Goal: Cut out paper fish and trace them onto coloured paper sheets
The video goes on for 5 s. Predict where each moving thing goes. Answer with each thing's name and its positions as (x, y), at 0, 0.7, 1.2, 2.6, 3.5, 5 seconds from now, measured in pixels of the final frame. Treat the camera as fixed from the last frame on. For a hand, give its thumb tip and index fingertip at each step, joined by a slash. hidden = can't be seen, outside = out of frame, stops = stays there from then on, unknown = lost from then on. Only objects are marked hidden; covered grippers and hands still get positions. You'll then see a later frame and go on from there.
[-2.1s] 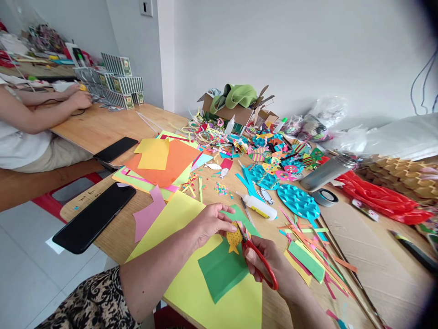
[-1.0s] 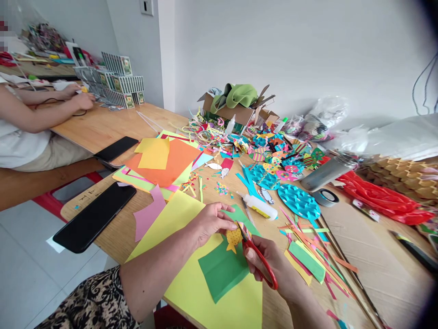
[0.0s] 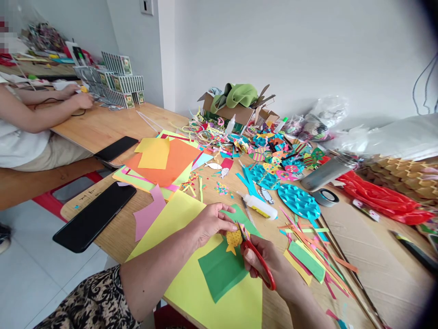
red-handled scissors: (254, 253) (254, 253) (254, 253) (257, 246) (272, 237) (277, 240)
yellow patterned paper fish: (233, 239) (233, 239) (233, 240) (234, 235) (241, 225) (245, 228)
right hand: (241, 252)/(244, 258) (240, 251)/(247, 257) (240, 252)/(246, 257) (241, 241)/(249, 249) (252, 231)/(257, 229) (258, 236)/(260, 230)

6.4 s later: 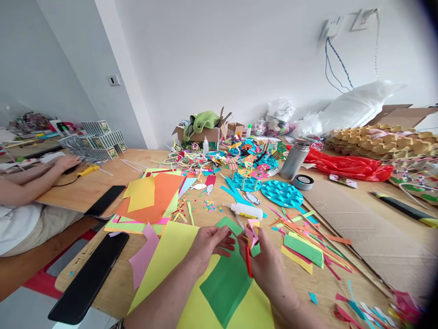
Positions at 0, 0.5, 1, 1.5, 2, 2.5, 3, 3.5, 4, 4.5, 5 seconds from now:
red-handled scissors: (248, 250) (258, 241) (252, 242) (255, 237) (251, 242) (252, 242) (246, 259) stops
yellow patterned paper fish: (252, 232) (229, 240) (230, 246) (222, 244) (228, 249) (217, 231) (217, 231) (217, 233) stops
left hand: (229, 226)/(233, 237) (233, 234)/(228, 241) (235, 236)/(231, 241) (232, 235)/(227, 238) (242, 248)/(233, 250) (228, 233)/(223, 237) (227, 232)/(223, 237) (229, 238)/(225, 239) stops
right hand: (242, 239)/(244, 237) (237, 237)/(244, 236) (231, 242)/(240, 240) (246, 225)/(243, 238) (233, 245)/(242, 240) (254, 218)/(241, 247) (227, 254)/(240, 267) (227, 254)/(237, 266) (225, 255)/(237, 266) stops

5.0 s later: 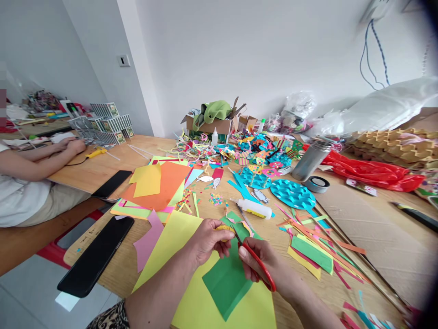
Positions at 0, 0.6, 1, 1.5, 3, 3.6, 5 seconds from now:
yellow patterned paper fish: (224, 229) (224, 229) (225, 231) (228, 233) (232, 244) stops
left hand: (236, 234)/(231, 237) (236, 235)/(230, 238) (237, 234)/(231, 238) (235, 227)/(229, 224) (239, 233)/(232, 235) stops

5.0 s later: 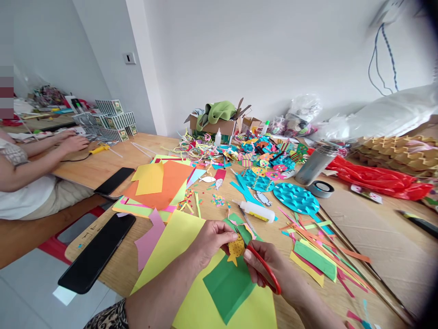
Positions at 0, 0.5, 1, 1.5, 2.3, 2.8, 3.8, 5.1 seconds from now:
red-handled scissors: (259, 260) (260, 253) (259, 248) (263, 245) (265, 241) (268, 239) (266, 236) (270, 230)
yellow patterned paper fish: (235, 249) (235, 248) (237, 255) (241, 247) (242, 236) (244, 237) (243, 234) (242, 226)
left hand: (242, 235)/(236, 239) (242, 234)/(236, 238) (250, 242)/(240, 243) (242, 226)/(241, 236) (242, 229)/(234, 239) (241, 227)/(233, 237) (243, 227)/(232, 236) (234, 217)/(232, 229)
right hand: (239, 253)/(252, 265) (241, 248)/(253, 257) (237, 254)/(250, 248) (243, 248)/(252, 242) (246, 243)/(255, 241) (247, 239)/(259, 238) (247, 237)/(257, 236) (251, 226)/(259, 229)

